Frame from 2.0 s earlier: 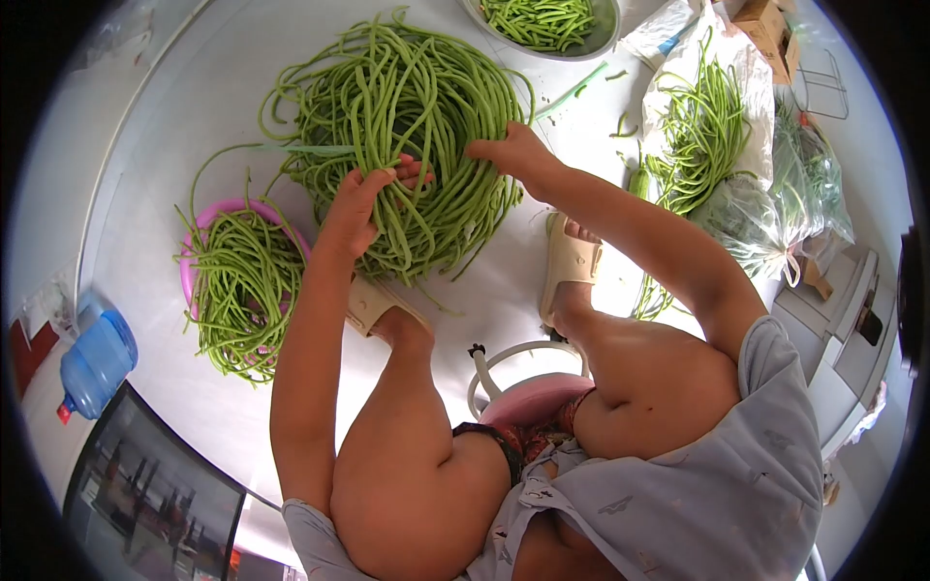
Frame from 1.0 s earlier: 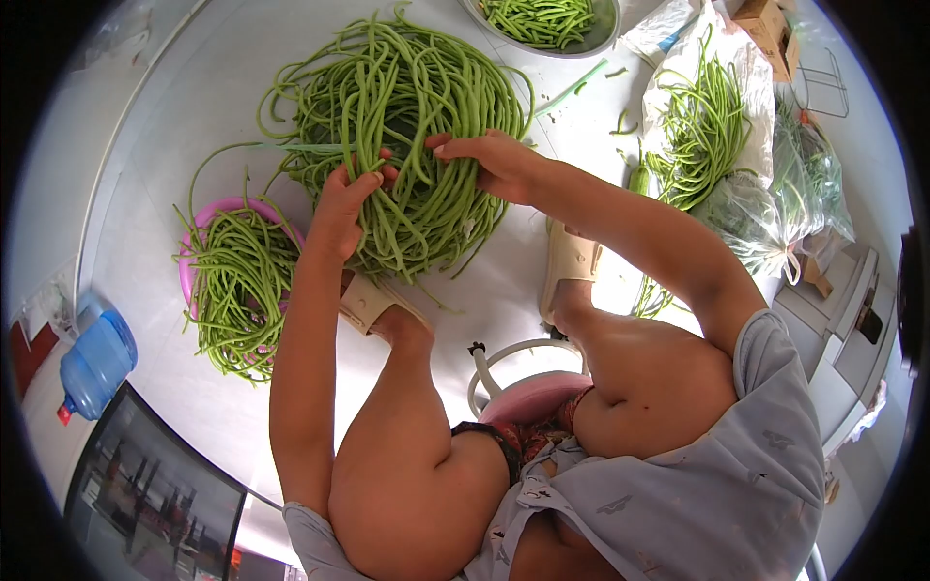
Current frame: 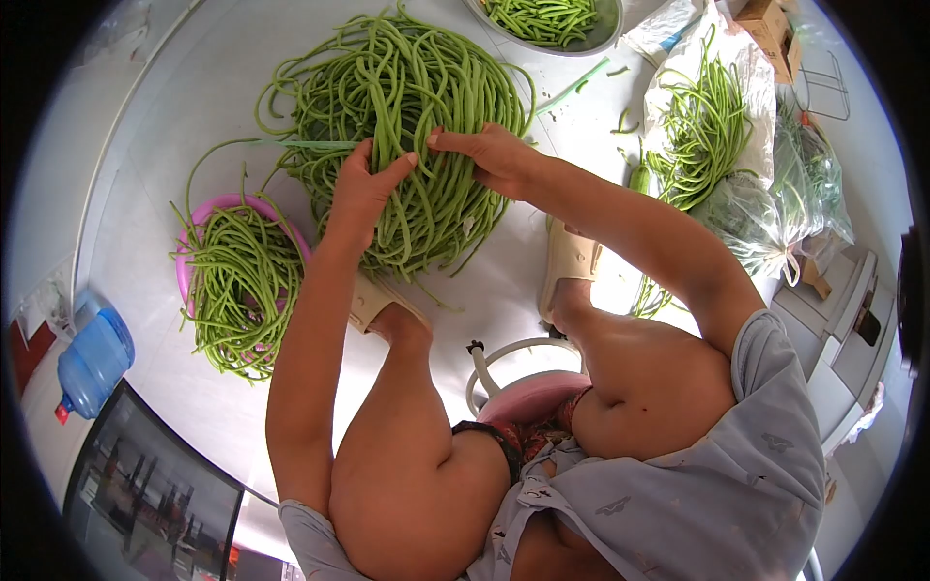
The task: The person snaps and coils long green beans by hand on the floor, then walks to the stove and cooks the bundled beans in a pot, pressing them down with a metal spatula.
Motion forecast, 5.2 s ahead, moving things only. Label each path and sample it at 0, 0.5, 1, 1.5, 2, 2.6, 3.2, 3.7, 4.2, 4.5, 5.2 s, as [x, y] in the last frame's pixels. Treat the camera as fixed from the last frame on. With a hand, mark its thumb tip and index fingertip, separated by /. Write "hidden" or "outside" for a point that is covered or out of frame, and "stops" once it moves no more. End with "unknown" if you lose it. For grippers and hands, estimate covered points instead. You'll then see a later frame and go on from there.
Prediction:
bundle of long green beans: [389, 145] [385, 144] [354, 129] [347, 142] [328, 157] [335, 154] [322, 162] [328, 155] [335, 150] [343, 151] [379, 149]
few loose long green beans: hidden hidden hidden hidden hidden hidden [462, 102] [450, 108] [462, 113] [616, 112] [690, 102]
left hand: [416, 153]/[404, 139] [410, 153]/[398, 140] [322, 159]/[337, 146] [381, 175]/[369, 158] [350, 175]/[345, 161] [355, 173]/[353, 157] [337, 177]/[335, 162] [350, 174]/[348, 161] [355, 169]/[351, 160] [364, 172]/[363, 162] [400, 165]/[400, 155]
right hand: [435, 139]/[431, 136] [440, 140]/[438, 140] [467, 101]/[466, 117] [420, 127]/[419, 124] [465, 101]/[465, 105] [438, 140]/[459, 113] [470, 75]/[485, 86] [404, 119]/[409, 123] [442, 117]/[443, 130] [610, 28]/[602, 57] [610, 135]/[603, 123]

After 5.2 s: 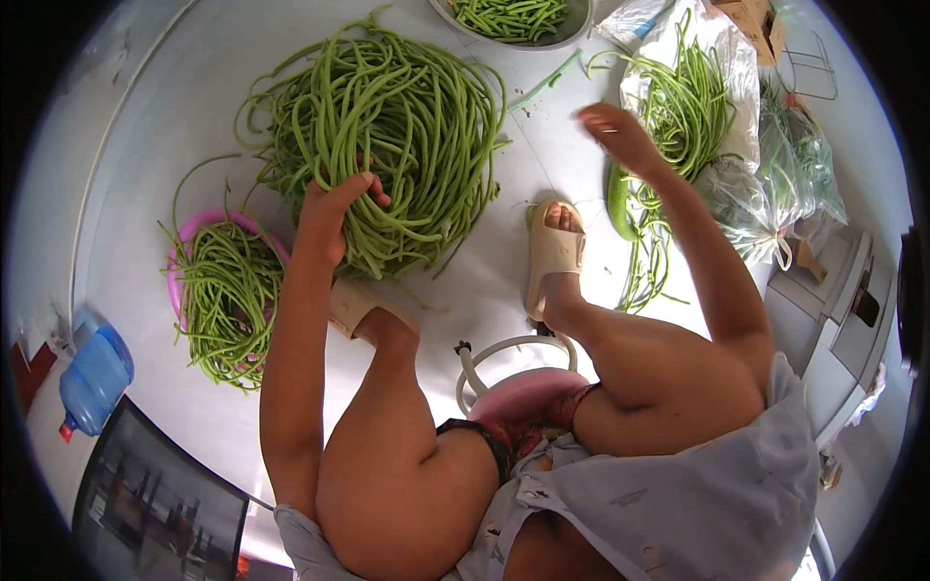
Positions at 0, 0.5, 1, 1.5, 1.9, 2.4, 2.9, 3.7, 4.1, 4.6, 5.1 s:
bundle of long green beans: [346, 160] [311, 178] hidden hidden outside [217, 477] [116, 461] outside outside outside hidden
left hand: [367, 174]/[368, 164] [345, 223]/[342, 200] unknown
right hand: [583, 127]/[576, 116] [443, 154]/[458, 152] unknown

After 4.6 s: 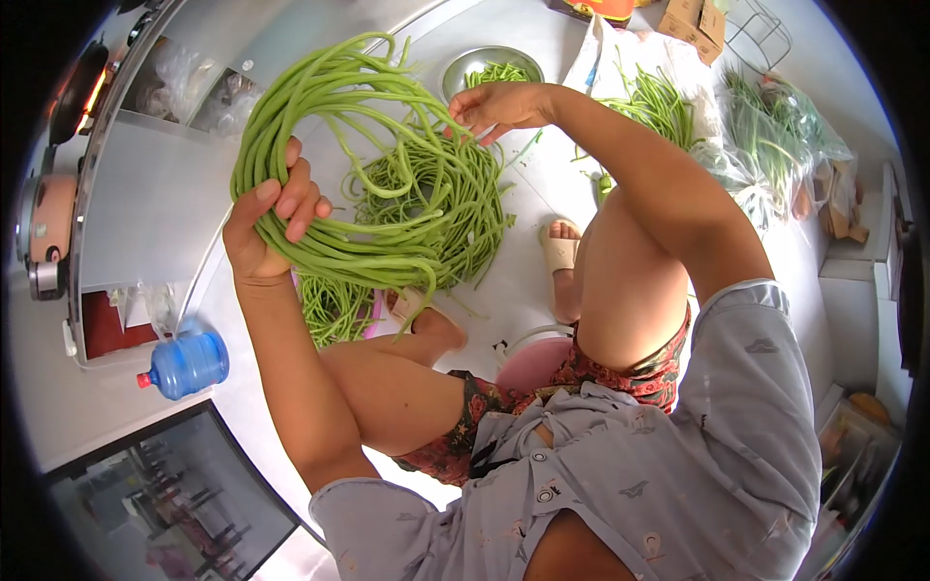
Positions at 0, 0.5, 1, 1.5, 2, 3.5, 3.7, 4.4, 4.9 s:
bundle of long green beans: [298, 167] [267, 185] [265, 195] [276, 187] [280, 190] [291, 189] [292, 188] [312, 149] [306, 173]
left hand: [267, 186]/[296, 151] [236, 199]/[252, 173] [239, 204]/[254, 180] [241, 204]/[255, 172] [230, 177]/[240, 150] [244, 172]/[255, 144] [248, 178]/[262, 148] [279, 201]/[292, 167] [273, 231]/[292, 197]
right hand: [460, 126]/[449, 127] [454, 112]/[449, 120] [484, 27]/[490, 36] [504, 52]/[496, 58] [446, 190]/[444, 188] [421, 37]/[417, 54] [458, 47]/[447, 61] [442, 75]/[429, 77] [457, 31]/[459, 35]

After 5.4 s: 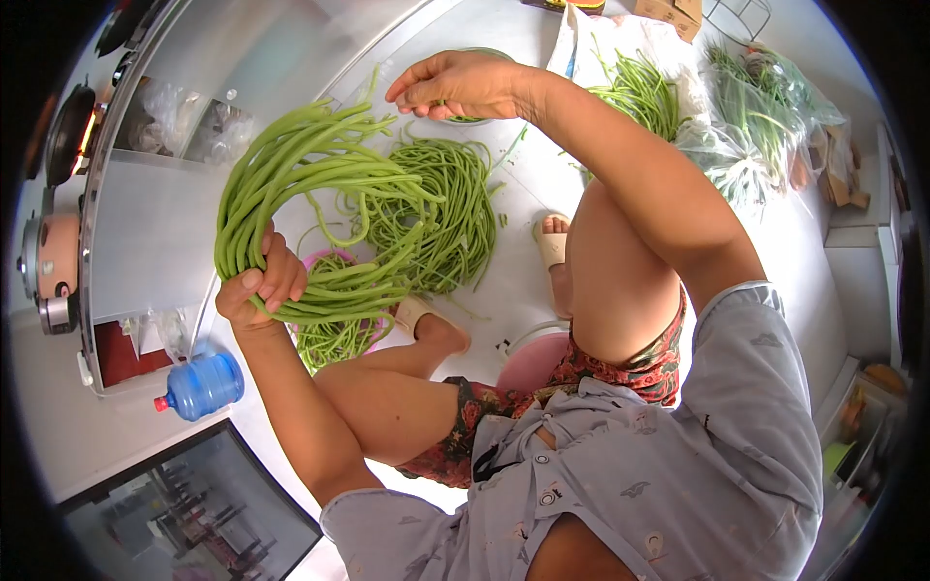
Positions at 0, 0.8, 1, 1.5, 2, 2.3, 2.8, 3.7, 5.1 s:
bundle of long green beans: [279, 203] [286, 211] [299, 214] [316, 199] [261, 202] [241, 207] [239, 186] [267, 194] [283, 288]
left hand: [250, 278]/[264, 242] [260, 277]/[279, 246] [281, 262]/[301, 231] [298, 241]/[328, 193] [240, 257]/[246, 222] [219, 277]/[221, 239] [214, 310]/[216, 253] [243, 252]/[248, 217] [288, 329]/[263, 307]
right hand: [404, 100]/[394, 106] [399, 95]/[401, 97] [417, 40]/[416, 44] outside [444, 121]/[446, 129] [416, 129]/[412, 136] [396, 201]/[381, 205] outside [509, 63]/[504, 36]

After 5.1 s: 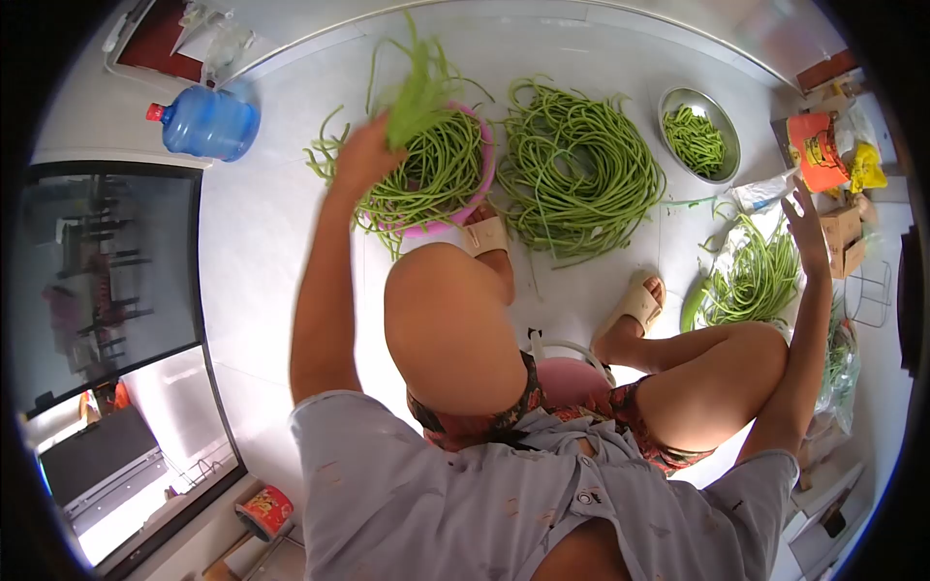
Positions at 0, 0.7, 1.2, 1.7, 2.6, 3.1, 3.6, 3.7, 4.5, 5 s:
bundle of long green beans: [414, 105] [417, 173] [417, 173] [417, 173] [417, 173] [417, 173] hidden hidden hidden hidden
left hand: [402, 152]/[400, 105] [473, 264]/[470, 269] [464, 236]/[472, 250] [420, 336]/[452, 339] [513, 553]/[535, 557] [459, 554]/[488, 550] outside/[472, 579] outside outside outside
right hand: [784, 197]/[794, 176] [661, 249]/[650, 242] [639, 186]/[629, 180] [620, 261]/[611, 272] [411, 117]/[411, 123] [753, 196]/[753, 200] [808, 186]/[782, 161] [806, 162]/[781, 144] [161, 497]/[174, 481] [180, 477]/[179, 474]

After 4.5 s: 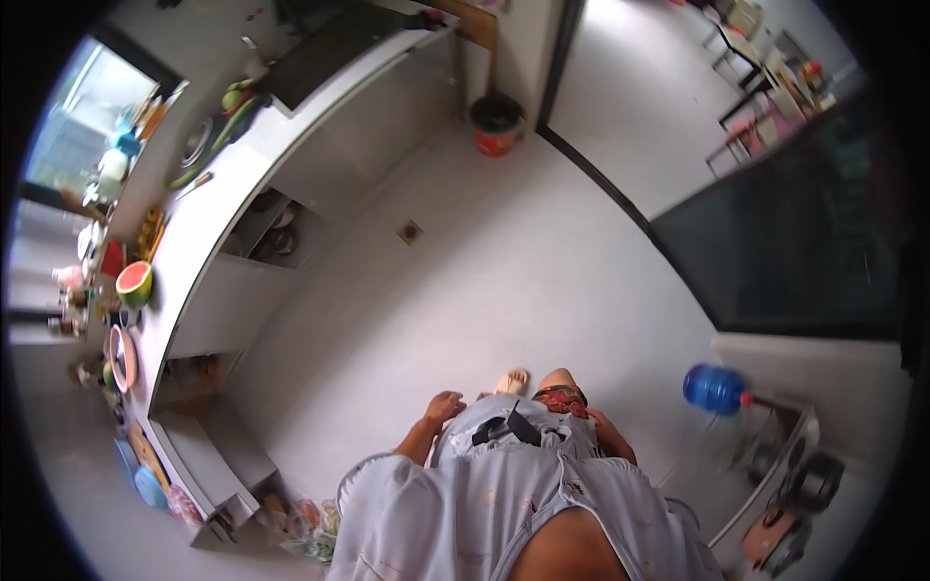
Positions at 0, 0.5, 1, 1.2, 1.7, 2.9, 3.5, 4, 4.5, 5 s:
left hand: [456, 394]/[462, 395] [408, 338]/[414, 338] [351, 321]/[357, 320] [285, 290]/[290, 287] [300, 221]/[305, 223] [370, 229]/[370, 227] [584, 304]/[579, 306] [638, 332]/[633, 337] [691, 351]/[685, 351] [761, 422]/[756, 423]
right hand: [582, 421]/[582, 408] [594, 294]/[596, 300] [376, 105]/[375, 109] [323, 112]/[322, 114] outside [280, 141]/[281, 143] [385, 345]/[389, 345] [437, 392]/[431, 393] [627, 528]/[627, 526] [644, 555]/[641, 552]

